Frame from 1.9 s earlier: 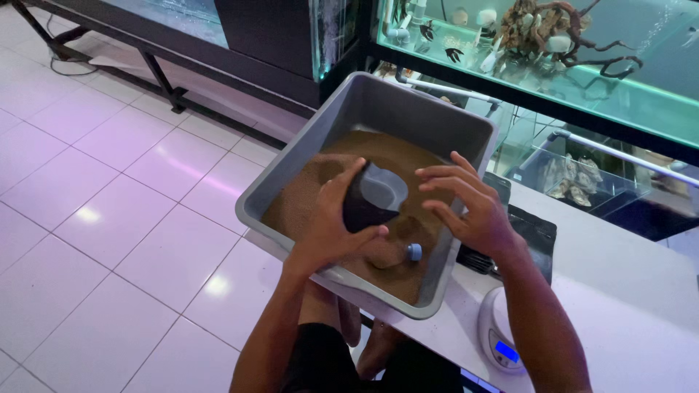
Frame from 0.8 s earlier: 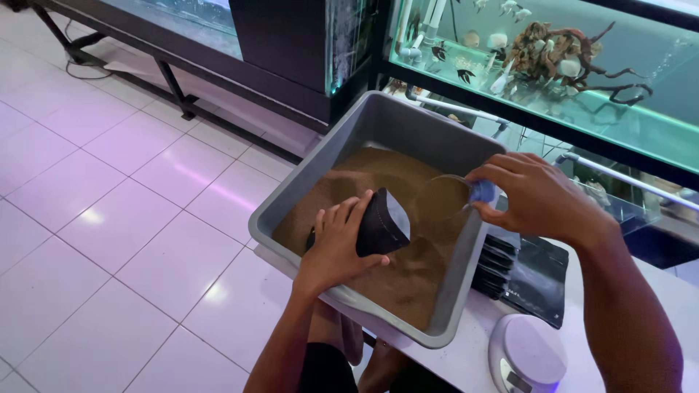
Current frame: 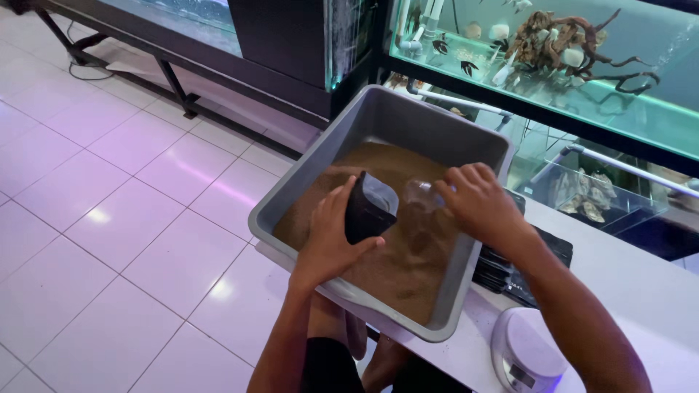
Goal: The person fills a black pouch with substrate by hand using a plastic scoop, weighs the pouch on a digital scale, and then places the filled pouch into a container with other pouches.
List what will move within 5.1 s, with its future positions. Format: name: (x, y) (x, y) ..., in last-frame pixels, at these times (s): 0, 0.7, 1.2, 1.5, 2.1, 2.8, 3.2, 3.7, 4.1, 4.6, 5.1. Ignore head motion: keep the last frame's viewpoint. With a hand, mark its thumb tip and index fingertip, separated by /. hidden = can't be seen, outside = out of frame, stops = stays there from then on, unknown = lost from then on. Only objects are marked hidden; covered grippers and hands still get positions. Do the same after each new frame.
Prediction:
clear plastic bottle scoop with blue cap: (424, 195) (431, 222) (413, 183) (421, 193) (421, 236) (415, 175) (411, 256) (438, 228) (413, 189) (399, 217) (418, 243)
left hand: (385, 243)/(353, 176) (382, 244)/(354, 182) (382, 250)/(362, 187) (383, 241)/(355, 183) (383, 239)/(353, 181) (385, 247)/(363, 184) (382, 243)/(360, 183) (387, 244)/(363, 184) (385, 250)/(365, 184) (384, 240)/(356, 176) (385, 243)/(358, 179)
right hand: (447, 209)/(442, 190) (446, 232)/(438, 208) (445, 200)/(431, 182) (439, 201)/(430, 193) (441, 244)/(433, 225) (447, 189)/(428, 175) (420, 265)/(414, 260) (455, 236)/(446, 216) (442, 199)/(427, 171) (406, 230)/(393, 218) (429, 254)/(422, 235)

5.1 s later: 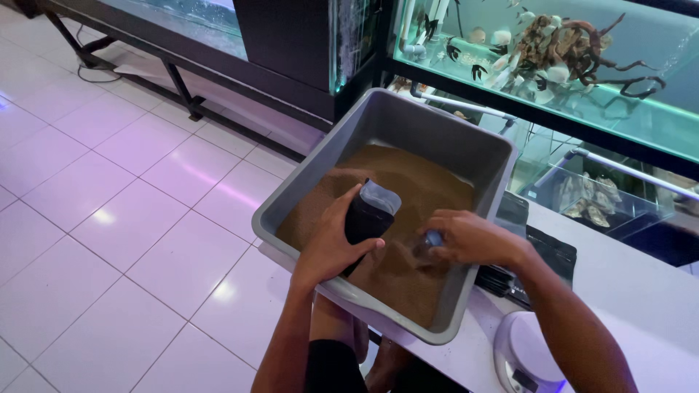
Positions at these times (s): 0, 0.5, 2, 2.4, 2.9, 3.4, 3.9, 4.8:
clear plastic bottle scoop with blue cap: (421, 247) (421, 182) (426, 186) (419, 169) (392, 260) (443, 190) (421, 171) (435, 231)
right hand: (431, 257)/(425, 238) (448, 193)/(440, 171) (452, 199)/(444, 174) (444, 185)/(437, 172) (404, 270)/(397, 253) (466, 205)/(459, 176) (454, 187)/(443, 173) (451, 239)/(449, 220)

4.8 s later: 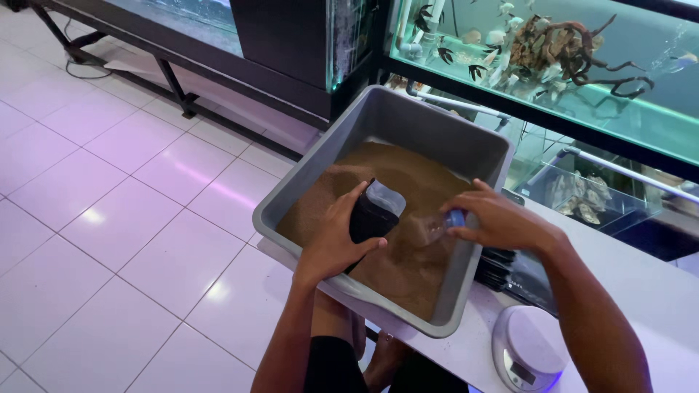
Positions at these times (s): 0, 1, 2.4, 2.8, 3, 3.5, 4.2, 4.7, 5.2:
clear plastic bottle scoop with blue cap: (435, 227) (402, 250) (418, 173) (400, 248) (404, 256) (441, 182) (413, 178) (409, 246) (433, 186)
right hand: (451, 235)/(448, 216) (422, 253)/(408, 236) (442, 184)/(430, 170) (411, 250)/(399, 240) (412, 264)/(409, 252) (465, 193)/(457, 167) (433, 190)/(421, 174) (420, 256)/(411, 238) (457, 198)/(449, 169)

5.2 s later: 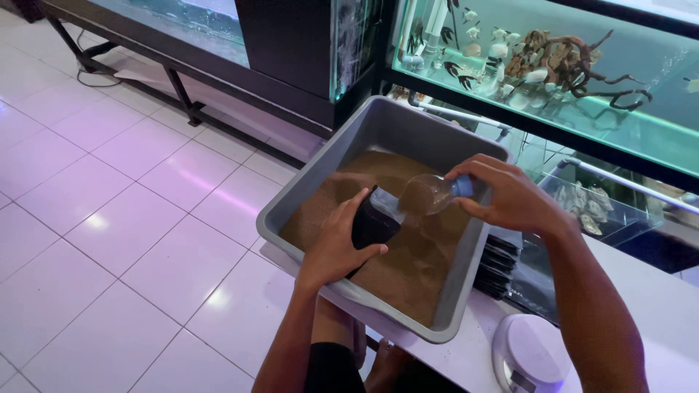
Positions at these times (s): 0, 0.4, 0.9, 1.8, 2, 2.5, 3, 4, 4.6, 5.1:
clear plastic bottle scoop with blue cap: (434, 193) (417, 190) (417, 249) (416, 186) (427, 175) (399, 271) (444, 194) (399, 264) (441, 189) (422, 180)
right hand: (457, 206)/(450, 177) (446, 204)/(432, 186) (436, 257)/(421, 244) (443, 201)/(434, 179) (453, 193)/(441, 171) (414, 284)/(406, 265) (464, 205)/(459, 180) (410, 278)/(400, 262) (466, 203)/(462, 175) (448, 197)/(441, 182)

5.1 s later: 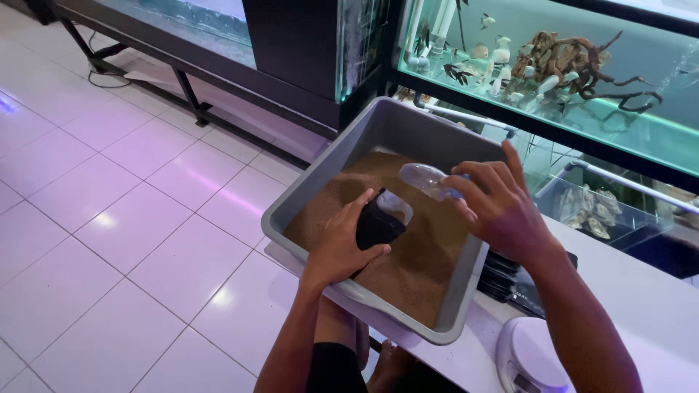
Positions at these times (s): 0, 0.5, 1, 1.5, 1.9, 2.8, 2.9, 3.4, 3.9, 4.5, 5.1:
black stand-up pouch: (380, 224) (377, 223) (370, 220) (379, 216) (392, 200) (520, 246) (541, 260) (610, 335) outside outside outside
clear plastic bottle scoop with blue cap: (427, 181) (398, 268) stops
left hand: (390, 252)/(372, 189) (387, 246)/(367, 186) (383, 229)/(360, 182) (336, 196)/(346, 177) (363, 215)/(359, 195) (483, 245)/(481, 242) (499, 259)/(497, 257) (574, 329)/(572, 330) outside outside outside
right hand: (453, 199)/(447, 183) (413, 258)/(410, 242) (370, 254)/(389, 256) (398, 229)/(406, 237) (414, 214)/(420, 228) (532, 280)/(539, 253) (548, 298)/(558, 272) (610, 371)/(624, 341) outside outside outside

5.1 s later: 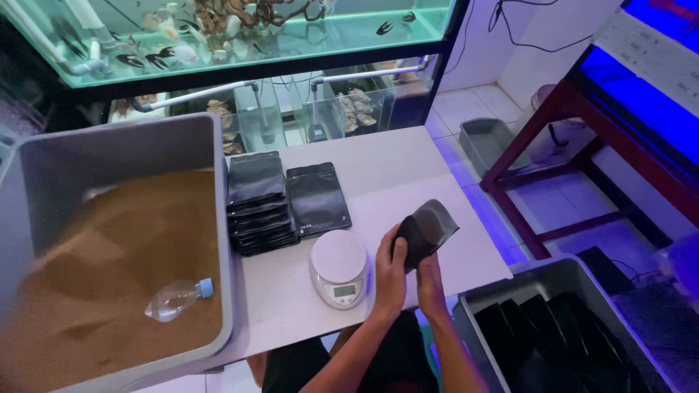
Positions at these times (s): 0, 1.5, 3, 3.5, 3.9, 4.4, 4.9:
black stand-up pouch: (423, 236) (337, 236) (297, 241) (237, 260) (226, 259) (231, 257) (236, 255)
left hand: (401, 238)/(402, 223) (300, 259)/(292, 240) (282, 265)/(273, 265) (234, 291)/(217, 264) (235, 286)/(219, 263) (236, 288)/(219, 265) (241, 284)/(213, 260)
right hand: (419, 254)/(414, 234) (376, 266)/(376, 252) (327, 283)/(352, 234) (285, 286)/(292, 233) (271, 278)/(269, 219) (283, 277)/(289, 217) (285, 281)/(300, 231)

